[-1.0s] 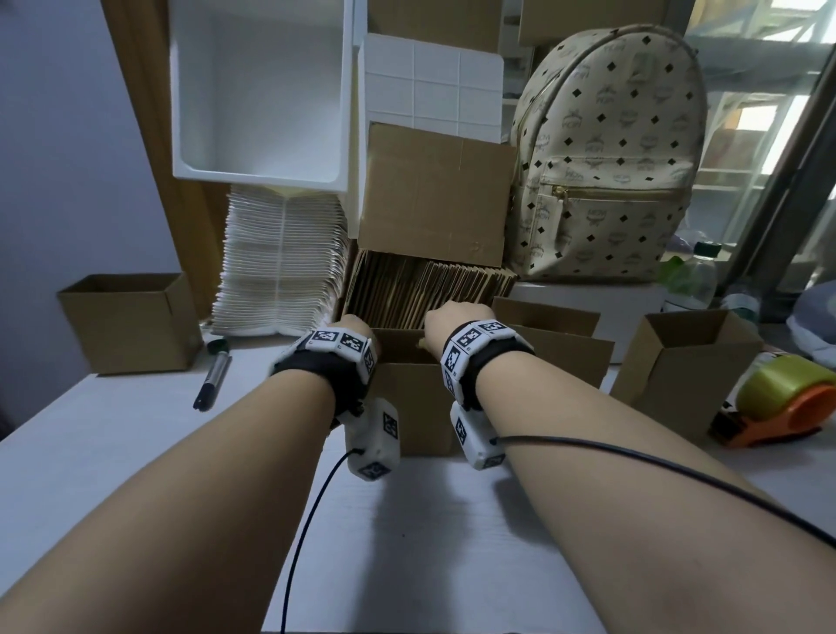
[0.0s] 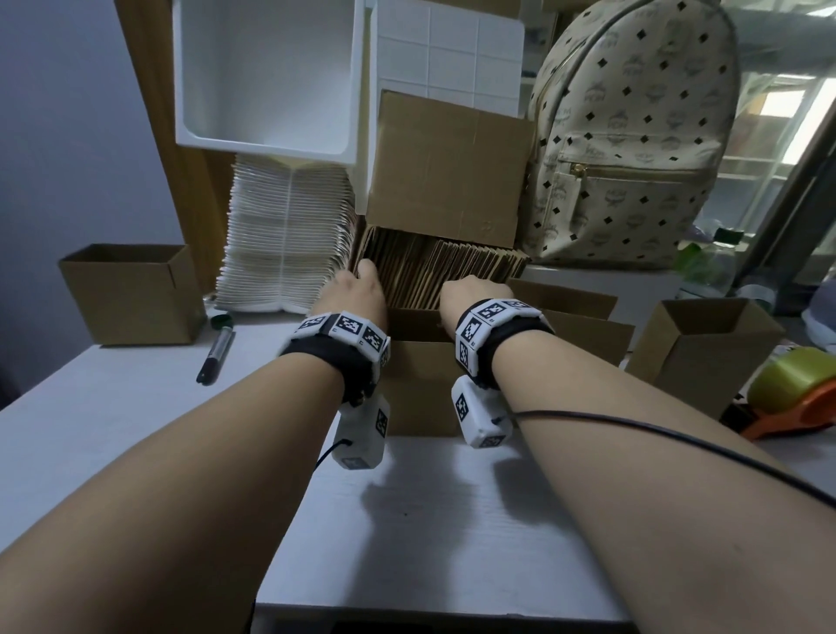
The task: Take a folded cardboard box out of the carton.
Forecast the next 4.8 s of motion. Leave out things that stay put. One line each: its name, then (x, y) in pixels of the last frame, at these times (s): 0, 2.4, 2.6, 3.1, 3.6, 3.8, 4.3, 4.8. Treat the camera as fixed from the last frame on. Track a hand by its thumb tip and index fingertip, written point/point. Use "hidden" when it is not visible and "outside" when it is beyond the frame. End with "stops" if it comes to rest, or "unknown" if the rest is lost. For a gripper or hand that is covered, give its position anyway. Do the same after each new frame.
left hand: (367, 311)/(367, 292) (418, 341)/(415, 315) (438, 349)/(428, 311) (448, 350)/(436, 301) (444, 345)/(437, 319) (424, 350)/(424, 347) (420, 337)/(401, 349) (430, 336)/(399, 349)
right hand: (467, 310)/(469, 320) (444, 327)/(457, 303) (444, 338)/(453, 299) (457, 319)/(463, 308) (437, 329)/(445, 328) (436, 334)/(442, 332) (439, 332)/(442, 342) (426, 311)/(438, 331)

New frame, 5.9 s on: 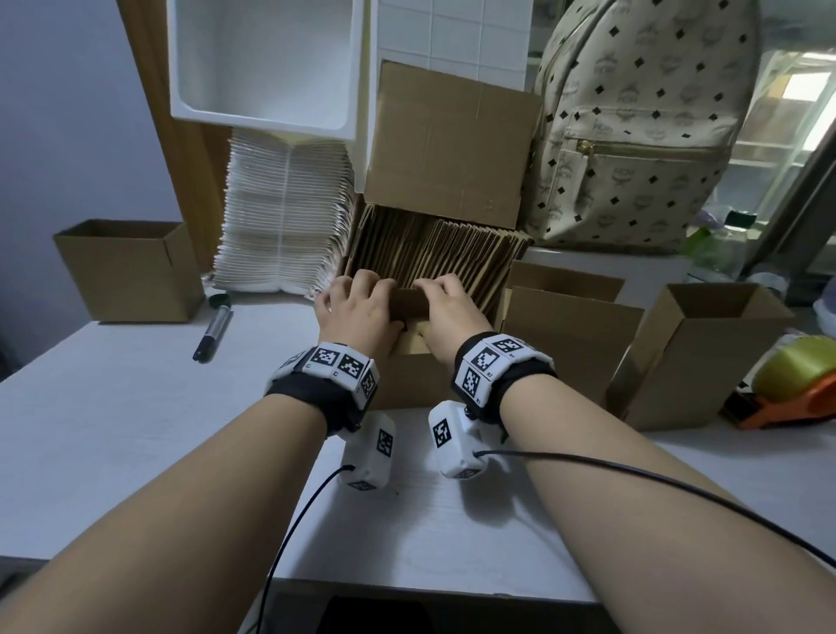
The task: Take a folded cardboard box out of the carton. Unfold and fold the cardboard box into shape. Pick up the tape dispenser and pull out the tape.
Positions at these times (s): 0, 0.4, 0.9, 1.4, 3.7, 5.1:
small brown cardboard box: (410, 359) (415, 363) (429, 381) (480, 451) (822, 481) (745, 554)
orange and blue tape dispenser with yellowish tape roll: (792, 383) (792, 383) (792, 383) (792, 383) (805, 381) (804, 369)
left hand: (397, 318)/(390, 278) (405, 313)/(393, 319) (422, 378)/(401, 324) (441, 403)/(422, 332) (683, 452)/(678, 372) (619, 449)/(608, 374)
right hand: (429, 327)/(412, 284) (424, 318)/(417, 323) (429, 323)/(421, 325) (444, 327)/(426, 332) (779, 389)/(767, 381) (832, 359)/(822, 386)

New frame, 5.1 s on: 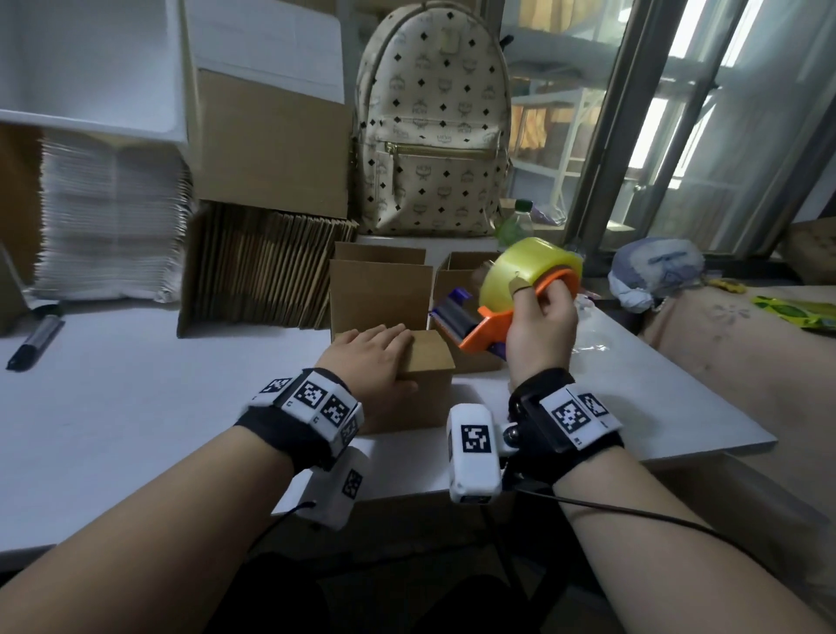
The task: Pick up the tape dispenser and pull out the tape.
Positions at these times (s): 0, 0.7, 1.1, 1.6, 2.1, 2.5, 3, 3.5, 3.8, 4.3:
small brown cardboard box: (405, 384) (279, 393) (270, 386) stops
orange and blue tape dispenser with yellowish tape roll: (516, 293) (369, 291) (363, 296) (361, 295) (364, 298) (367, 298) (357, 299) (363, 298) (366, 297) (358, 299)
left hand: (419, 377)/(413, 324) (327, 366)/(337, 350) (290, 325)/(296, 304) (345, 309)/(346, 285) (341, 297)/(344, 305) (344, 291)/(337, 311) (331, 309)/(334, 320) (313, 317)/(307, 326) (301, 325)/(294, 327) (284, 336)/(288, 335)
right hand: (521, 280)/(519, 299) (381, 285)/(388, 300) (370, 294)/(378, 308) (367, 296)/(381, 315) (367, 297)/(383, 314) (370, 296)/(385, 312) (361, 259)/(376, 316) (355, 287)/(370, 315) (358, 290)/(376, 317) (346, 293)/(367, 314)

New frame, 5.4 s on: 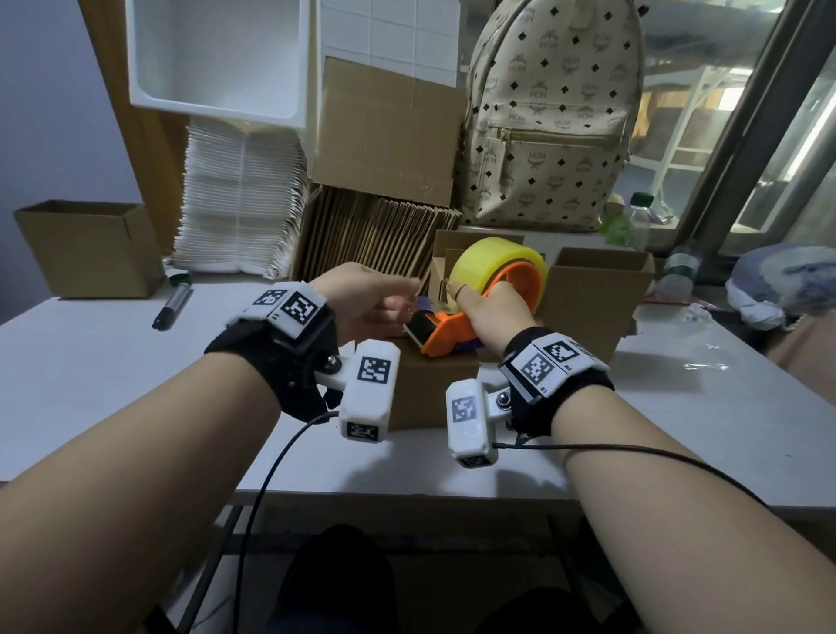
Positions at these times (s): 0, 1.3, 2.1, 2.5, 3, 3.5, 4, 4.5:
orange and blue tape dispenser with yellowish tape roll: (487, 290) (491, 280) (494, 270) (504, 278) (499, 282) (484, 292) (478, 286) (472, 268)
left hand: (419, 285)/(417, 302) (396, 309)/(411, 305) (413, 290)/(424, 301) (400, 321)/(427, 292) (415, 299)/(425, 293) (407, 293)/(416, 281) (398, 289)/(407, 274) (387, 291)/(405, 283)
right hand: (454, 278)/(470, 305) (446, 268)/(485, 321) (441, 251)/(493, 305) (459, 248)/(496, 308) (448, 268)/(495, 317) (434, 328)/(482, 317) (496, 329)/(486, 315) (499, 302)/(494, 269)

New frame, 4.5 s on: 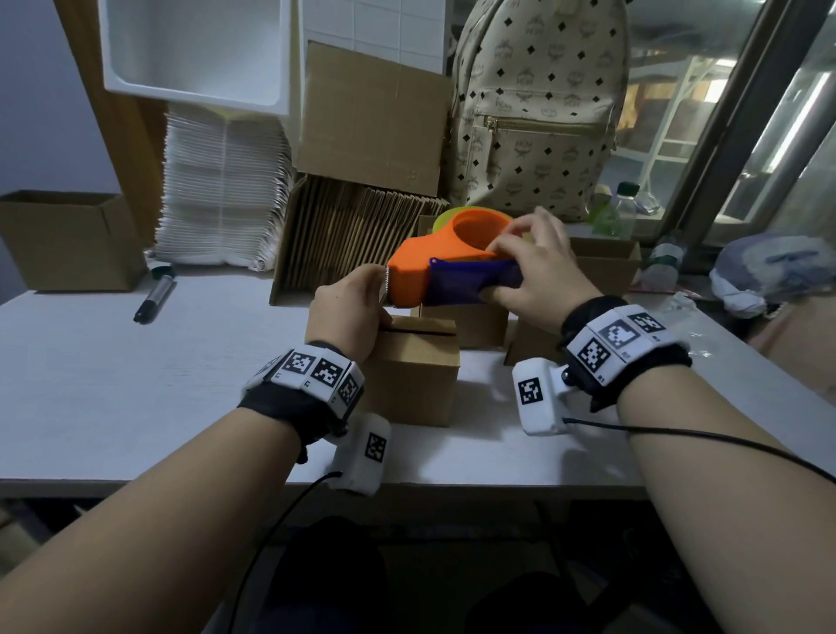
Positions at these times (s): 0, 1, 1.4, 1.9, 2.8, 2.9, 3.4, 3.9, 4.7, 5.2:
small brown cardboard box: (402, 369) (410, 356) (411, 355) (411, 351) (409, 352) (411, 351) (412, 349) (410, 355) (414, 355) (418, 360)
orange and blue tape dispenser with yellowish tape roll: (458, 256) (468, 272) (474, 276) (471, 280) (451, 292) (452, 290) (452, 281) (458, 256) (467, 267) (481, 271)
left hand: (373, 281)/(391, 272) (378, 290)/(393, 294) (382, 285)/(395, 297) (385, 279)/(390, 287) (373, 293)/(391, 293) (374, 293)/(389, 294) (375, 287)/(389, 292) (389, 292)/(403, 297) (386, 273)/(401, 292) (389, 282)/(370, 251)
right hand: (485, 290)/(481, 257) (476, 217)/(478, 235) (464, 264)/(484, 221) (497, 311)/(503, 227) (482, 327)/(491, 283) (493, 341)/(499, 273) (494, 331)/(489, 276) (501, 287)/(502, 237) (491, 253)/(498, 237) (511, 249)/(510, 248)

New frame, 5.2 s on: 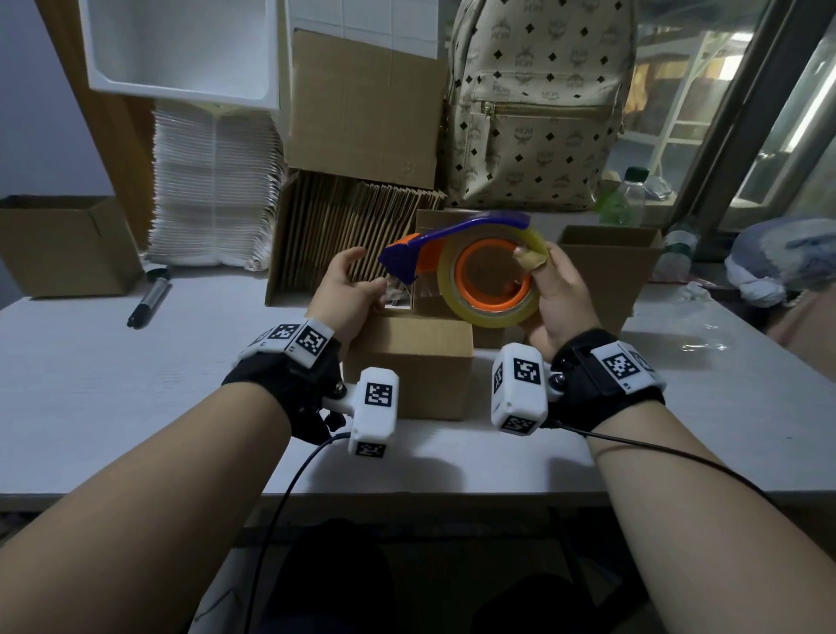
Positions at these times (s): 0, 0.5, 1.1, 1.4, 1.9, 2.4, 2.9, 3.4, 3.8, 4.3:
orange and blue tape dispenser with yellowish tape roll: (477, 268) (471, 271) (454, 280) (458, 279) (431, 282) (434, 280) (423, 283) (423, 285) (416, 285) (421, 275)
left hand: (382, 281)/(362, 248) (391, 281)/(372, 248) (360, 288)/(330, 253) (350, 281)/(330, 237) (296, 274)/(289, 242) (323, 285)/(306, 282) (299, 285)/(282, 237) (285, 292)/(268, 260) (292, 320)/(281, 302) (295, 318)/(309, 309)
right hand: (508, 244)/(508, 242) (509, 256)/(500, 257) (484, 258)/(487, 249) (488, 252)/(489, 243) (460, 258)/(460, 244) (463, 255)/(461, 245) (454, 260)/(448, 244) (456, 263)/(453, 256) (442, 262)/(437, 253) (450, 249)/(445, 243)

